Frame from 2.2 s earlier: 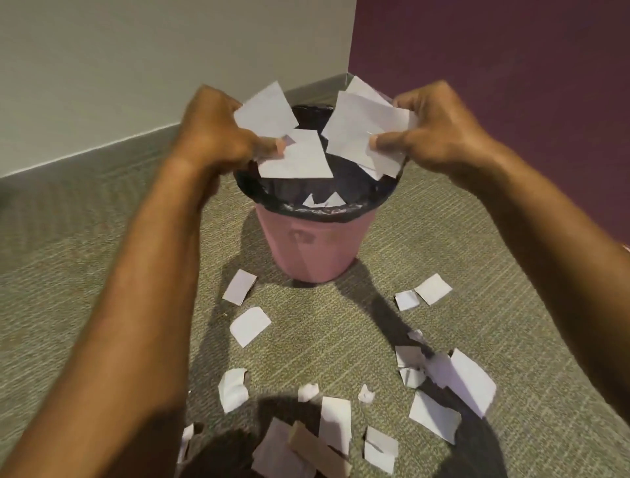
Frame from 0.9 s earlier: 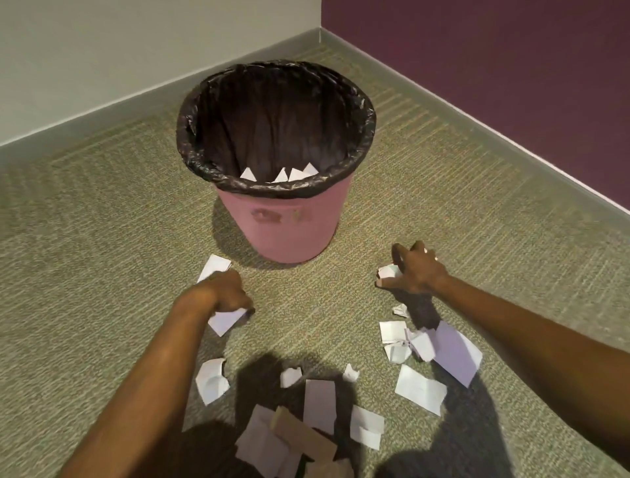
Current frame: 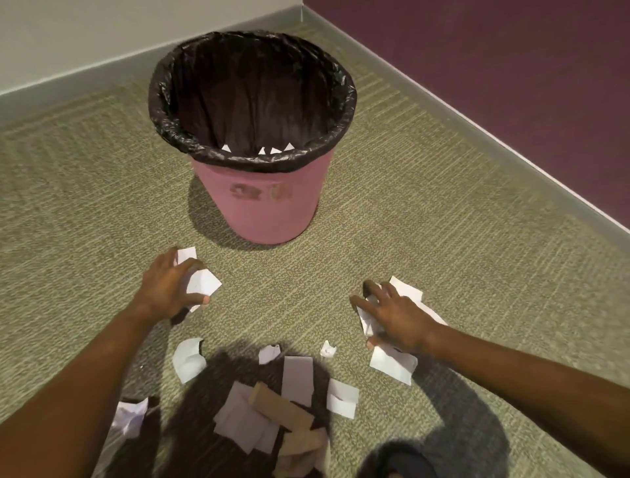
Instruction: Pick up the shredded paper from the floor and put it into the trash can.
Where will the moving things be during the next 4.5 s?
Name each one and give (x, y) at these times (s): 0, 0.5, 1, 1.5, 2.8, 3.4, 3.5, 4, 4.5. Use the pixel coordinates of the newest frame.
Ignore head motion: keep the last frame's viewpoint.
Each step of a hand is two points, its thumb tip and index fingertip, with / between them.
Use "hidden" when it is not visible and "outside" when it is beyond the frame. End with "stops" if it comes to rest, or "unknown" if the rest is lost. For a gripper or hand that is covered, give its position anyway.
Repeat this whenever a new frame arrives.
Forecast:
two small white paper pieces: (199, 277) (189, 273) (183, 275) outside hidden hidden hidden hidden hidden
bunch of small white paper scraps: (374, 317) (370, 317) (365, 305) (292, 68) hidden hidden hidden hidden hidden
torn white paper piece: (394, 364) (394, 364) (394, 364) (394, 364) (394, 364) (404, 363) (405, 357) (400, 351) (381, 326)
large white paper scraps: (423, 309) (423, 309) (423, 309) (423, 309) (426, 325) (423, 307) (422, 304) (411, 297) (418, 301)
left hand: (206, 305)/(198, 271) (187, 282)/(186, 274) (188, 289)/(189, 278) (79, 16)/(61, 4) (401, 381)/(373, 330) (407, 402)/(390, 333) (396, 381)/(394, 331) (388, 352)/(405, 344) (370, 335)/(378, 317)
right hand: (371, 339)/(356, 300) (379, 317)/(366, 313) (385, 307)/(373, 307) (311, 106)/(308, 74) (411, 359)/(393, 283) (429, 329)/(401, 287) (431, 326)/(401, 284) (417, 310)/(407, 303) (413, 308)/(398, 275)

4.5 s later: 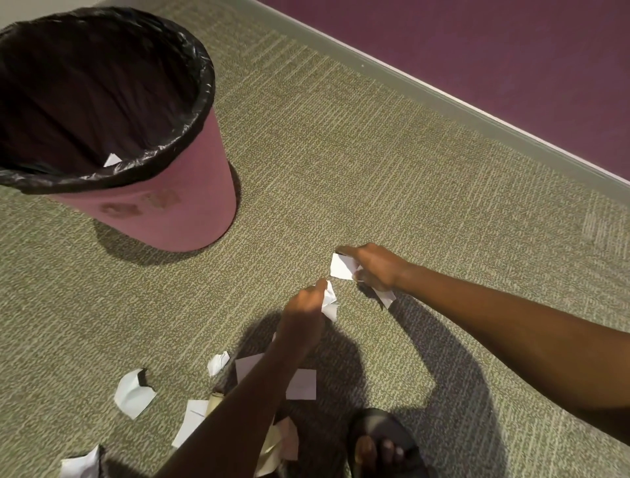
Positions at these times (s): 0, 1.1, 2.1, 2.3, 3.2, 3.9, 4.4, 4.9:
torn white paper piece: (329, 302) outside hidden hidden hidden hidden hidden hidden
large white paper scraps: (352, 271) outside hidden hidden hidden hidden hidden hidden
tan paper scraps: (276, 442) (276, 442) (276, 442) (276, 442) (241, 426) (231, 374) (233, 337) (89, 218)
overlapping white paper pieces: (192, 422) (192, 422) (192, 422) (192, 422) (216, 459) (226, 434) (222, 442) (183, 409)
left hand: (320, 313)/(324, 294) (32, 6)/(16, 55) (177, 375)/(162, 384) (226, 429)/(218, 370) (228, 435)/(226, 377) (226, 439)/(237, 375) (237, 429)/(241, 413) (195, 386)/(194, 385)
right hand: (357, 275)/(336, 246) outside (212, 358)/(215, 348) (252, 408)/(246, 358) (252, 446)/(239, 421) (230, 387)/(220, 379) (229, 352)/(216, 330) (73, 247)/(66, 232)

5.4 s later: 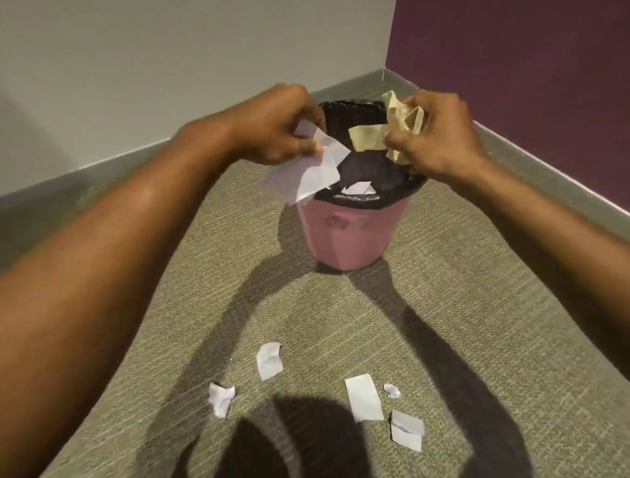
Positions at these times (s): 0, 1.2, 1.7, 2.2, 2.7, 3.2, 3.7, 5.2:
tan paper scraps: (394, 128) (360, 187) stops
rectangular white paper piece: (363, 397) (363, 397) (368, 397) (363, 395) (365, 297) hidden hidden hidden
creased white paper piece: (407, 430) (407, 430) (395, 417) (397, 378) (401, 310) (378, 161) hidden hidden
curled white paper scrap: (269, 361) (269, 361) (269, 361) (269, 361) (269, 361) (269, 361) (269, 361) (348, 155)
crumpled white paper scrap: (222, 398) (222, 398) (222, 398) (222, 398) (222, 398) (222, 398) (222, 398) (317, 139)
left hand: (325, 148)/(327, 140) (305, 235)/(290, 259) (361, 423)/(363, 394) (346, 416)/(339, 426) (374, 294)/(363, 297) (333, 141)/(322, 146) (250, 356)/(222, 335) (323, 132)/(313, 127)
right hand: (386, 133)/(392, 122) (388, 390)/(366, 339) (402, 426)/(384, 395) (399, 422)/(388, 417) (384, 304)/(380, 306) (357, 132)/(376, 151) (281, 317)/(277, 305) (344, 162)/(337, 150)

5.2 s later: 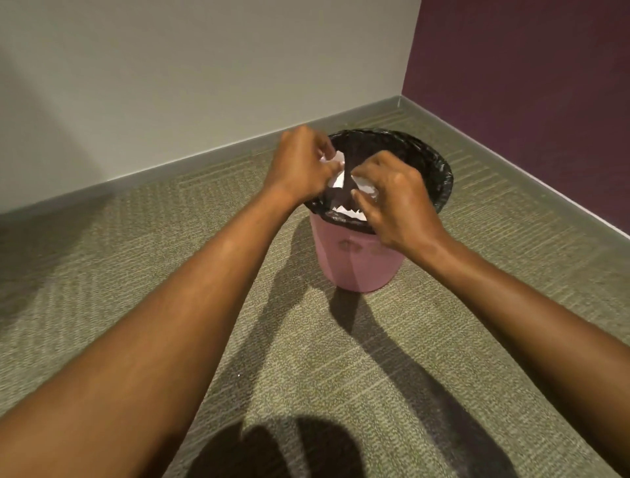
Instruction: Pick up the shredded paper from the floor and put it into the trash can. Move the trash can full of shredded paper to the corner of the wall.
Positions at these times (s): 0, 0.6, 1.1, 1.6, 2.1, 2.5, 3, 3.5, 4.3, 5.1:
pink trash can with black liner: (364, 215) (364, 215) (371, 207) (371, 207) (380, 175) outside hidden hidden hidden outside
left hand: (341, 161)/(332, 156) (347, 164)/(343, 156) (297, 162)/(298, 177) (302, 171)/(305, 174) (283, 161)/(293, 156) outside unknown
right hand: (360, 190)/(354, 180) (377, 172)/(380, 160) (449, 173)/(450, 189) (441, 179)/(446, 193) (474, 164)/(478, 189) outside unknown

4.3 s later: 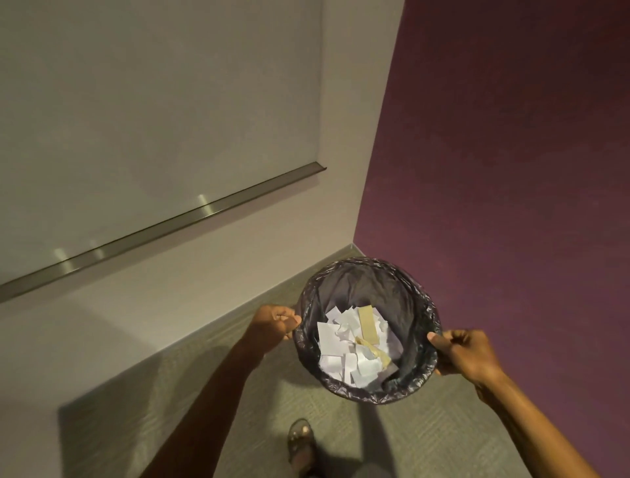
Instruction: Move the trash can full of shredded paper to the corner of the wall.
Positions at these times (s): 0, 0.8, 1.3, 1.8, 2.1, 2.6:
pink trash can with black liner: (367, 330) (377, 266) (366, 260) (355, 276) stops
left hand: (302, 320)/(297, 331) (334, 254)/(328, 266) (332, 256)/(333, 258) (326, 275)/(328, 271) (329, 282)/(332, 278) (338, 269)/(331, 261)
right hand: (428, 336)/(440, 354) (422, 274)/(429, 285) (400, 267)/(402, 271) (380, 283)/(384, 291) (381, 287)/(384, 292) (371, 275)/(377, 270)

